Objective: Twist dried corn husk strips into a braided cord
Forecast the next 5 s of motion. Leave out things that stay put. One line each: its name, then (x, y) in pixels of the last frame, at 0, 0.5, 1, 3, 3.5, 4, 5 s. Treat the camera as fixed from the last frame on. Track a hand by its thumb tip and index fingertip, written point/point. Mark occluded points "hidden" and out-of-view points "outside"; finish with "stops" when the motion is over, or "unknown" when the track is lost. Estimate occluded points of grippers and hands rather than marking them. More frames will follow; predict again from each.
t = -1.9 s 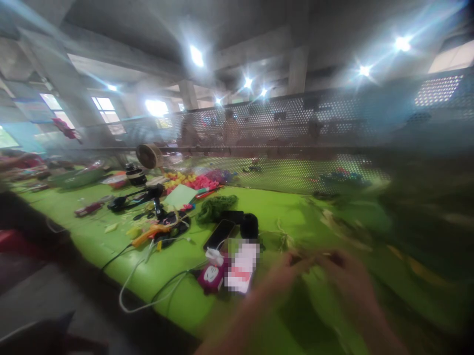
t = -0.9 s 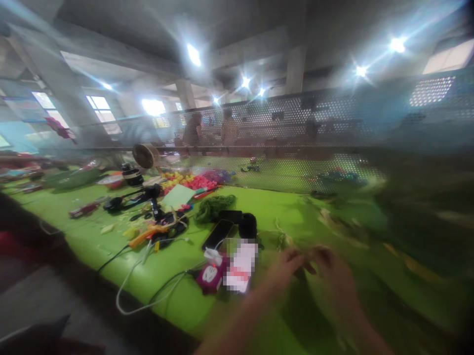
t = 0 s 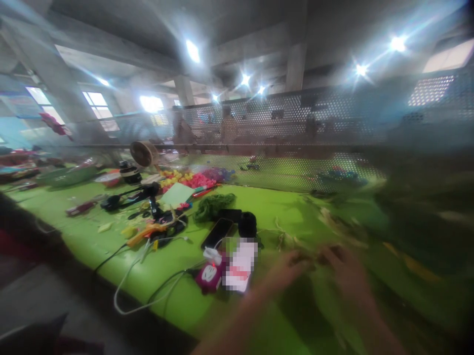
braided corn husk cord: (307, 257) (306, 259) (305, 258) (295, 256) (298, 253) stops
left hand: (310, 264)/(314, 265) (313, 268)/(312, 265) (304, 259)/(309, 260) (297, 253)/(299, 254) (298, 251)/(301, 256) unknown
right hand: (321, 248)/(322, 251) (316, 253)/(315, 256) (313, 252)/(313, 255) (302, 265)/(295, 262) (310, 250)/(310, 257) (307, 253)/(306, 260) (308, 257)/(307, 255)

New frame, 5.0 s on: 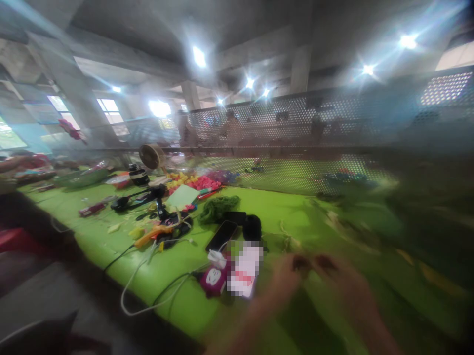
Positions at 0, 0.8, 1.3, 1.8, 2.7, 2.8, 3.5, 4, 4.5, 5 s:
left hand: (308, 268)/(310, 269) (310, 264)/(311, 266) (306, 283)/(308, 285) (311, 270)/(318, 277) (310, 269)/(315, 278) (311, 271)/(316, 279) (306, 270)/(314, 274) (301, 268)/(308, 275) (302, 271)/(306, 280) (301, 273)/(308, 278)
right hand: (315, 263)/(314, 261) (318, 258)/(314, 259) (310, 272)/(302, 272) (313, 262)/(307, 265) (314, 260)/(314, 256) (313, 262)/(312, 258) (315, 262)/(313, 263) (308, 266)/(307, 268) (313, 268)/(309, 269) (312, 270)/(309, 271)

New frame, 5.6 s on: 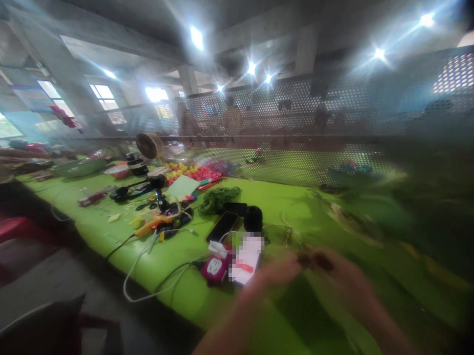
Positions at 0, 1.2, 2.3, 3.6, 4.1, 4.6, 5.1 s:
left hand: (304, 267)/(312, 270) (310, 263)/(317, 261) (303, 250)/(313, 255) (310, 252)/(310, 248) (301, 246)/(304, 254) (308, 254)/(312, 265) (300, 248)/(306, 255)
right hand: (314, 264)/(308, 262) (316, 261)/(309, 255) (314, 254)/(311, 260) (316, 253)/(314, 261) (316, 253)/(314, 262) (327, 249)/(325, 256) (319, 253)/(316, 254)

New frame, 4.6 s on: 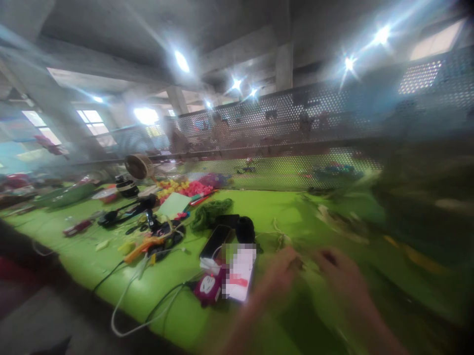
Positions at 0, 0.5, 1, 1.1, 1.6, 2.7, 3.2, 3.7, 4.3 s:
braided corn husk cord: (303, 260) (299, 256) (295, 253) (296, 253) (302, 258) (300, 258) (303, 259) (307, 257) (302, 256)
left hand: (297, 260)/(302, 270) (290, 254)/(297, 260) (290, 257)/(296, 262) (288, 256)/(296, 262) (296, 261)/(305, 271) (294, 254)/(300, 263) (303, 264)/(309, 269) (310, 272)/(312, 275) (300, 256)/(302, 265)
right hand: (314, 252)/(313, 259) (308, 257)/(306, 258) (304, 258)/(298, 258) (304, 258)/(298, 258) (305, 256)/(303, 258) (308, 253)/(311, 265) (304, 255)/(305, 257) (314, 252)/(314, 259) (307, 254)/(307, 264)

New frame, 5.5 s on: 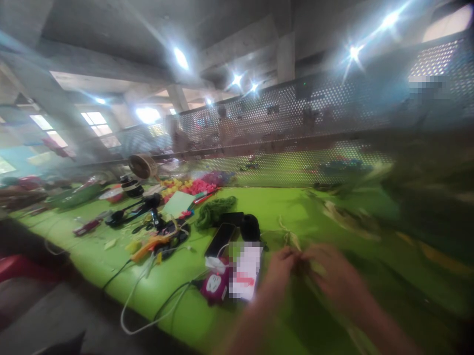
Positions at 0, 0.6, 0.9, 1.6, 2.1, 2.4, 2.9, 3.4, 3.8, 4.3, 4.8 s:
braided corn husk cord: (301, 254) (309, 256) (307, 254) (307, 255) (311, 253) stops
left hand: (302, 254)/(302, 259) (311, 259)/(313, 264) (314, 261)/(312, 261) (308, 260)/(310, 263) (314, 267)/(318, 264) (314, 267)/(317, 266) unknown
right hand: (311, 268)/(301, 262) (315, 255)/(314, 259) (319, 251)/(313, 252) (313, 258)/(311, 262) (318, 253)/(316, 254) (317, 255)/(316, 253) (318, 255)/(315, 260) (319, 255)/(317, 262) (316, 255)/(315, 263) (320, 255)/(320, 256) (318, 251)/(318, 253)

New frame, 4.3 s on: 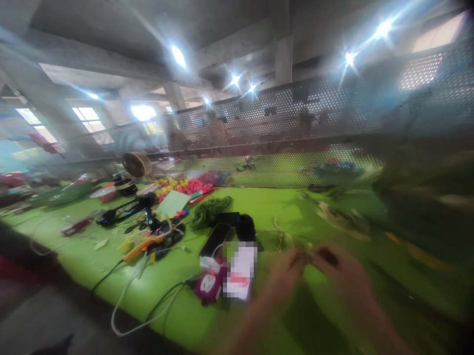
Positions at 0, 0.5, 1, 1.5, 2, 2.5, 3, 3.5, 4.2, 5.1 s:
left hand: (304, 259)/(311, 260) (304, 259)/(308, 261) (307, 260)/(311, 262) (304, 261)/(308, 260) (307, 265)/(310, 265) (307, 263)/(310, 261) (300, 258)/(300, 258) (305, 263)/(307, 264) (303, 256)/(306, 263) (287, 245)/(301, 257)

